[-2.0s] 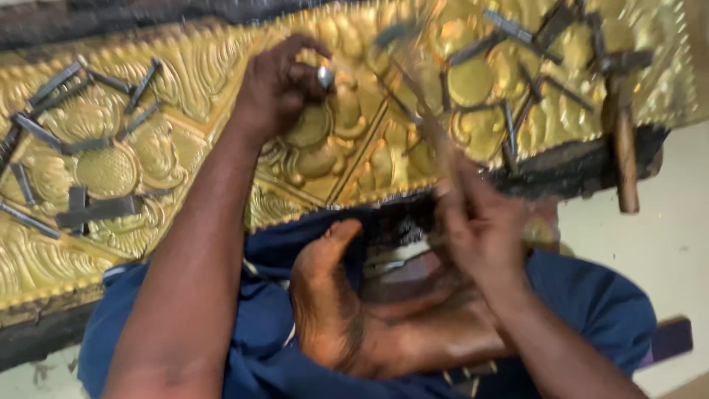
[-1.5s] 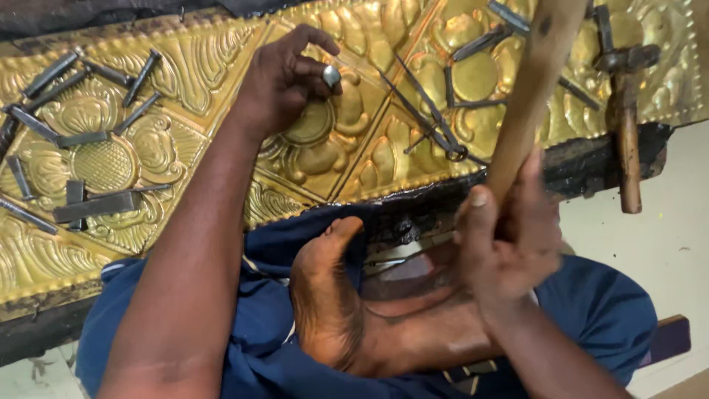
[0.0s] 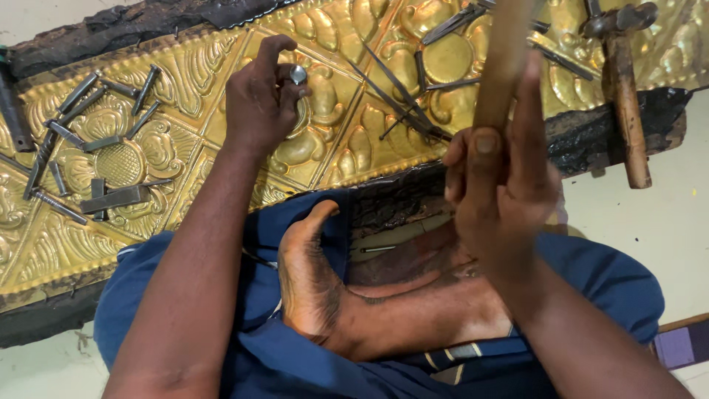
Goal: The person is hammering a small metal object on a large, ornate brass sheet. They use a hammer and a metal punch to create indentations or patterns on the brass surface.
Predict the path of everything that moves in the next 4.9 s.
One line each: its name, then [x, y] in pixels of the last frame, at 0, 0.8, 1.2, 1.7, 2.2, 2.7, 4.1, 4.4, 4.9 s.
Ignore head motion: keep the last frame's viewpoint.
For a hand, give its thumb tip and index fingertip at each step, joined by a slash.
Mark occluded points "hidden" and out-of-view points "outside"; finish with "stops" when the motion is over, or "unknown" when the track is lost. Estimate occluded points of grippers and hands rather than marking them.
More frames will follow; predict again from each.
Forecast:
wooden-handled hammer with blue stripe: [504, 50] [486, 87] [370, 132] [394, 93] [345, 135] [409, 117] [420, 117] [381, 87] [382, 81]
steel punch: [297, 76] [301, 94] [302, 99] [303, 97] [301, 104] [307, 108] [250, 89] [251, 89] [250, 77]
left hand: [294, 78]/[292, 47] [297, 91]/[293, 68] [297, 96]/[292, 72] [292, 103]/[292, 76] [296, 113]/[294, 75] [306, 118]/[299, 83] [258, 103]/[249, 74] [258, 96]/[251, 70] [257, 84]/[255, 66]
right hand: [460, 151]/[476, 114] [439, 166]/[457, 119] [421, 178]/[424, 151] [414, 176]/[417, 141] [407, 186]/[403, 163] [417, 189]/[418, 168] [372, 149]/[373, 140] [396, 164]/[398, 148] [395, 167]/[399, 150]

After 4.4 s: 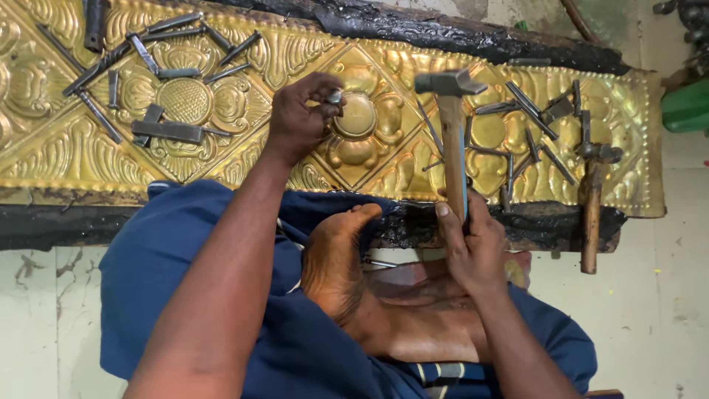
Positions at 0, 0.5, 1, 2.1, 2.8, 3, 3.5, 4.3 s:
wooden-handled hammer with blue stripe: [453, 144] [461, 140] [422, 122] [386, 135] [394, 149] [512, 118] [414, 151] [462, 136]
steel punch: [333, 99] [333, 90] [341, 98] [341, 105] [343, 114] [350, 107] [353, 112] [354, 115]
left hand: [335, 107]/[344, 86] [336, 97]/[345, 83] [339, 104]/[358, 84] [336, 99]/[342, 80] [347, 105]/[343, 92] [350, 105]/[346, 91] [351, 110]/[348, 96] [357, 107]/[363, 93]
right hand: [443, 206]/[444, 194] [446, 207]/[448, 196] [437, 187]/[449, 150] [431, 187]/[422, 142] [437, 191]/[435, 148] [468, 193]/[471, 157] [444, 191]/[451, 162] [458, 202]/[480, 163]

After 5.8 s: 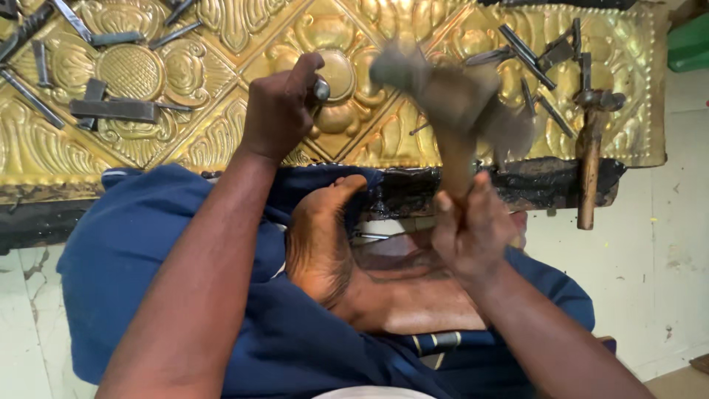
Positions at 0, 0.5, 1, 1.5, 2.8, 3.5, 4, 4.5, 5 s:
wooden-handled hammer with blue stripe: [456, 144] [373, 120] [461, 93] [426, 143] [383, 133] [444, 149] [454, 136] [415, 66] outside
steel punch: [320, 91] [318, 88] [315, 92] [316, 84] [328, 94] [266, 22] [257, 34] [277, 37] [287, 41]
left hand: [310, 81]/[317, 59] [317, 82]/[315, 56] [314, 82]/[312, 58] [315, 82]/[312, 58] [327, 91]/[327, 69] [285, 37]/[263, 20] [266, 42]/[251, 9] [285, 49]/[278, 22] [287, 46]/[277, 22]
right hand: [438, 186]/[454, 160] [414, 179]/[412, 140] [470, 170]/[505, 139] [447, 183]/[468, 160] [430, 180]/[429, 155] [448, 176]/[472, 144] [395, 146]/[395, 136] [434, 143]/[447, 95] [476, 105]/[482, 75]

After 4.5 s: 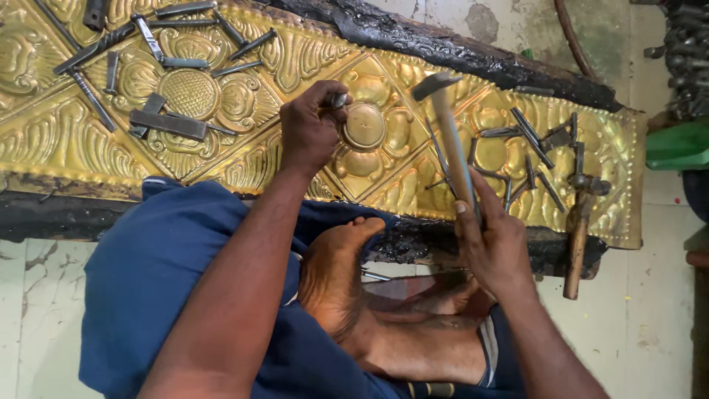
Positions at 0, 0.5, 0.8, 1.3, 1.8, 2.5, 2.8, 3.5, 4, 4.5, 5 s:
wooden-handled hammer with blue stripe: [451, 144] [568, 96] [411, 129] [614, 67] [398, 134] [396, 126] outside [406, 110] [427, 106] [456, 68] [591, 39]
steel punch: [339, 101] [345, 105] [343, 100] [349, 106] [347, 107] [348, 100] [354, 97] [358, 100] [359, 101] [361, 93] [369, 95]
left hand: [342, 111]/[344, 90] [343, 108]/[342, 90] [345, 104]/[342, 84] [346, 109]/[342, 84] [350, 110]/[346, 88] [354, 106]/[346, 82] [358, 104]/[348, 80] [358, 102]/[354, 79] [366, 97]/[357, 75] [366, 101]/[359, 74] [377, 100]/[363, 74]
right hand: [459, 209]/[473, 172] [523, 187]/[528, 166] [459, 190]/[460, 160] [540, 176]/[591, 126] [450, 196]/[441, 172] [459, 184]/[454, 164] [595, 141]/[673, 85] [446, 178]/[442, 132] [473, 164]/[472, 121] [493, 156]/[498, 111] [546, 146]/[570, 113]

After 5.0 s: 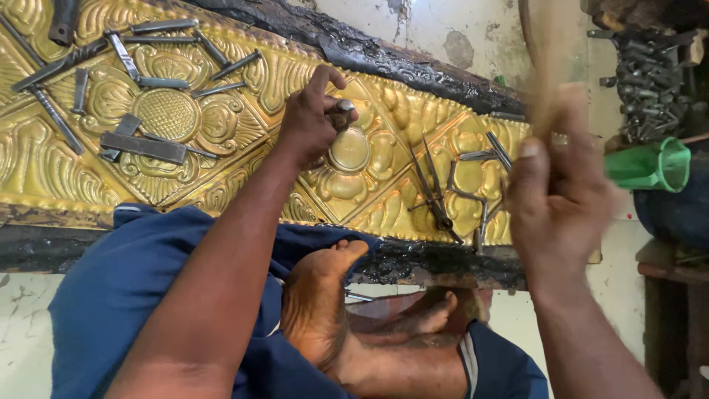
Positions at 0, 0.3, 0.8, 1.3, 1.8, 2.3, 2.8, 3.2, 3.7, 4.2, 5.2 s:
wooden-handled hammer with blue stripe: [548, 61] [444, 105] [578, 86] [423, 129] [475, 121] [463, 110] [543, 117] [612, 82] [467, 119] [383, 139] [502, 106]
steel punch: [345, 107] [346, 108] [353, 110] [355, 109] [352, 106] [340, 104] [345, 109] [343, 108] [338, 111] [334, 113] [325, 120]
left hand: [352, 112]/[338, 87] [357, 113]/[339, 88] [359, 118]/[348, 92] [359, 112]/[356, 87] [349, 119]/[357, 82] [331, 115]/[346, 87] [340, 114]/[346, 87] [339, 115]/[345, 87] [336, 113]/[337, 92] [335, 115]/[330, 94] [326, 117]/[318, 101]
right hand: [514, 156]/[533, 126] [470, 169]/[478, 132] [505, 170]/[527, 140] [467, 183]/[476, 148] [469, 199]/[494, 154] [479, 184]/[496, 136] [539, 169]/[520, 149] [525, 160]/[548, 121] [476, 180]/[486, 135] [425, 204]/[418, 155] [472, 192]/[494, 151]

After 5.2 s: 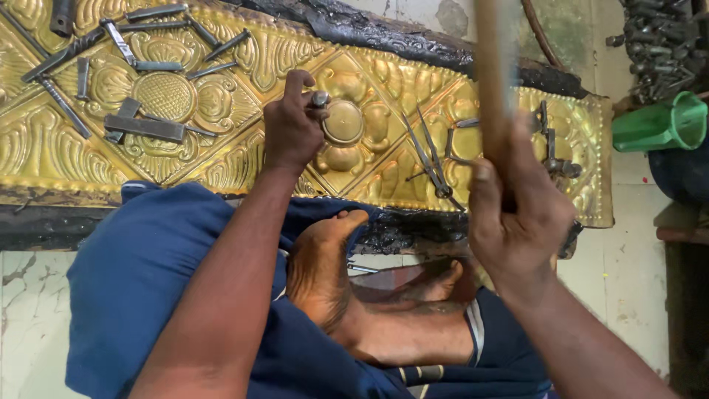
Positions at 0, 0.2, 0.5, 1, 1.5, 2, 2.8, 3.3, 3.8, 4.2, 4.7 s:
wooden-handled hammer with blue stripe: [495, 72] [379, 116] [397, 100] [389, 120] [412, 117] [423, 102] [409, 142] [388, 132] [407, 125] [405, 142] [377, 139]
steel punch: [319, 100] [316, 98] [318, 102] [317, 110] [310, 100] [312, 106] [316, 112] [322, 123] [308, 113] [315, 117] [314, 126]
left hand: [320, 98]/[310, 81] [321, 99]/[309, 82] [319, 104]/[307, 85] [310, 110]/[303, 75] [309, 109]/[314, 81] [309, 108]/[306, 82] [308, 118]/[308, 94] [313, 118]/[311, 92] [305, 118]/[305, 83] [313, 121]/[310, 87] [315, 123]/[311, 91]
right hand: [467, 166]/[488, 121] [425, 178]/[418, 137] [441, 186]/[442, 154] [426, 187]/[429, 151] [433, 187]/[446, 139] [432, 187]/[433, 145] [428, 195]/[432, 162] [421, 194]/[420, 154] [433, 192]/[441, 144] [426, 196]/[432, 160] [417, 199]/[409, 161]

